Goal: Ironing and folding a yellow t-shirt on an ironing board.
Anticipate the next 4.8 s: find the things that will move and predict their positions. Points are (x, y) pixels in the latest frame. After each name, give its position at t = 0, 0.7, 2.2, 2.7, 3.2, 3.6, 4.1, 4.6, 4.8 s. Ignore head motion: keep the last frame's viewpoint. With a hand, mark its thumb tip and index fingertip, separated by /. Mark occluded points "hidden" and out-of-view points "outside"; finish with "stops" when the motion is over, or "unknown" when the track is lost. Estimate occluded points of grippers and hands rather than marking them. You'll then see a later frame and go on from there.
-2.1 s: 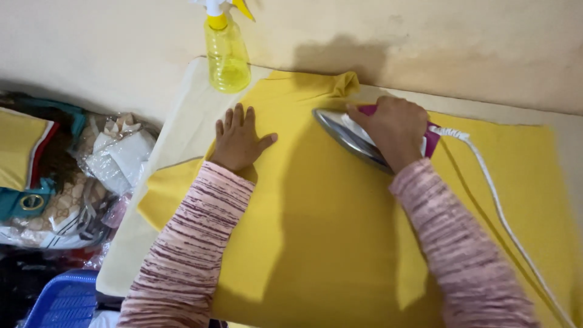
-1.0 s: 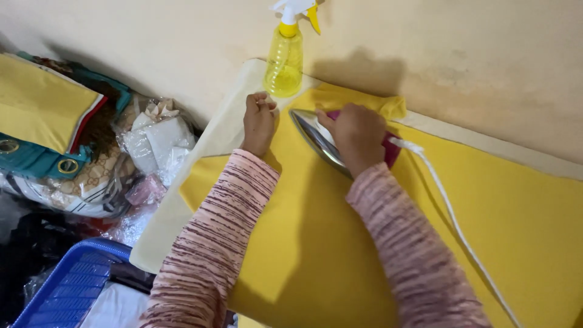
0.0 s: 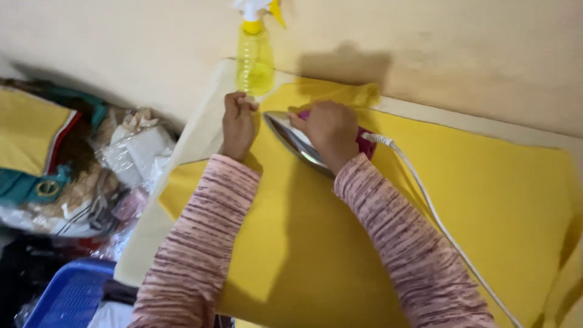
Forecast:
magenta and white iron: (314, 141) (550, 203) (480, 215) (392, 227) outside outside outside outside outside
left hand: (240, 98)/(244, 95) (273, 120)/(264, 106) (274, 126)/(262, 112) (275, 125)/(266, 111) (275, 125)/(268, 110) (272, 124)/(263, 111) (275, 127)/(266, 111) (273, 119)/(256, 107) (266, 105)/(260, 101)
right hand: (284, 119)/(316, 122) (534, 169)/(568, 196) (448, 197)/(472, 198) (360, 227)/(383, 216) outside outside outside outside (574, 191)/(567, 187)

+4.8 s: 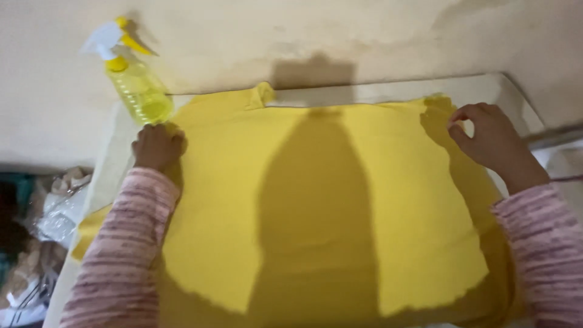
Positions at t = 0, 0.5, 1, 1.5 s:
yellow t-shirt: (314, 214) (317, 211) (321, 205) (328, 190)
left hand: (177, 135)/(174, 133) (186, 121)/(176, 129) (174, 110)/(173, 112) (176, 78)/(174, 72)
right hand: (455, 128)/(451, 126) (412, 125)/(413, 111) (435, 105)/(443, 103) (456, 73)/(460, 77)

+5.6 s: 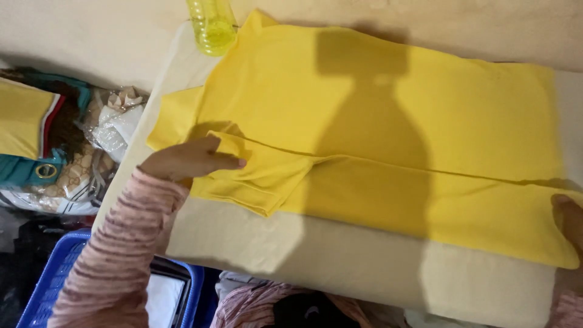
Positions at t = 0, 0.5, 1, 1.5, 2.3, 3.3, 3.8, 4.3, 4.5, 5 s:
left hand: (251, 163)/(221, 161) (200, 105)/(211, 122) (203, 175)/(182, 181) (185, 175)/(156, 193) (333, 232)/(350, 204) (216, 204)/(214, 173) (217, 200)/(200, 162) (305, 189)/(297, 148) (312, 192)/(305, 151) (247, 110)/(278, 126)

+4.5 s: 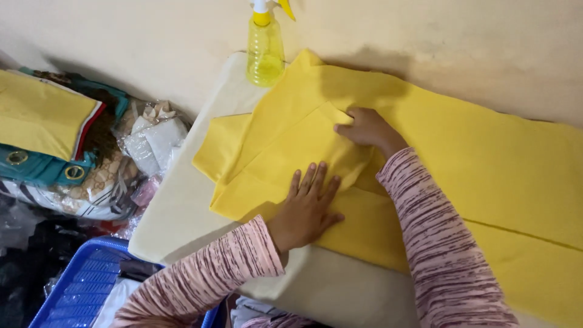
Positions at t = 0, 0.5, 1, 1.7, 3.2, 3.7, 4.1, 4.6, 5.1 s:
magenta and white iron: outside outside outside outside outside outside (546, 220) (343, 178) (322, 180)
left hand: (344, 219)/(339, 179) (286, 134)/(313, 152) (278, 143)/(271, 123) (281, 146)/(287, 128) (325, 186)/(336, 154) (329, 200)/(344, 174) (230, 197)/(216, 164) (205, 193)/(203, 181) (230, 199)/(216, 200)
right hand: (333, 132)/(345, 125) (320, 142)/(324, 136) (357, 179)/(344, 157) (358, 178)/(347, 171) outside outside unknown

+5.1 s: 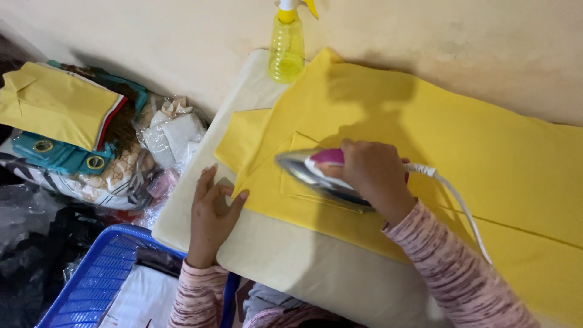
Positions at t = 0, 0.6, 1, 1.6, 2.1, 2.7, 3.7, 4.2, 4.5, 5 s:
magenta and white iron: (339, 175) (330, 181) (312, 197) (366, 252) (436, 249) (440, 241) outside outside outside outside
left hand: (248, 191)/(234, 192) (212, 181)/(230, 184) (207, 179)/(230, 184) (214, 183)/(224, 180) (296, 198)/(291, 161) (327, 216)/(316, 174) (324, 218)/(318, 172) (322, 218)/(316, 172) stops
right hand: (320, 170)/(348, 159) (309, 171)/(340, 164) (294, 199)/(320, 187) (353, 262)/(380, 254) (414, 248)/(443, 253) (415, 248)/(447, 238) outside outside outside outside

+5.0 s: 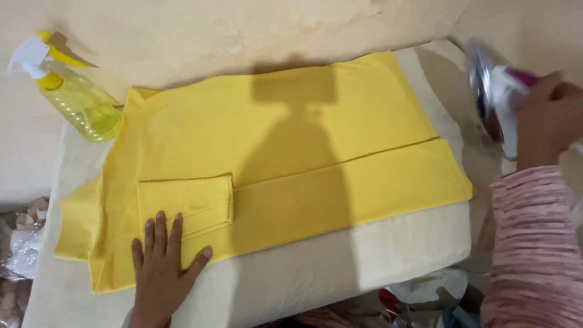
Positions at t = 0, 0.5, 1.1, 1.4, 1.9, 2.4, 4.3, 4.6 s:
magenta and white iron: (501, 100) (519, 99) (470, 120) (470, 120) (470, 120) (470, 120) hidden hidden
yellow t-shirt: (269, 164) (269, 164) (261, 160) (269, 161) (265, 183) (271, 187) (279, 200) (283, 204)
left hand: (208, 254)/(178, 217) (207, 254)/(177, 218) (102, 282)/(61, 287) (105, 273)/(79, 269) (80, 310)/(59, 298) (83, 268)/(52, 255) (123, 207)/(119, 211) (113, 209)/(121, 212)
right hand: (559, 77)/(547, 93) (582, 103)/(551, 95) (443, 152)/(452, 175) (441, 151)/(457, 176) (461, 186)/(467, 188) (477, 197)/(461, 158) (434, 184)/(402, 161) (370, 148)/(361, 141)

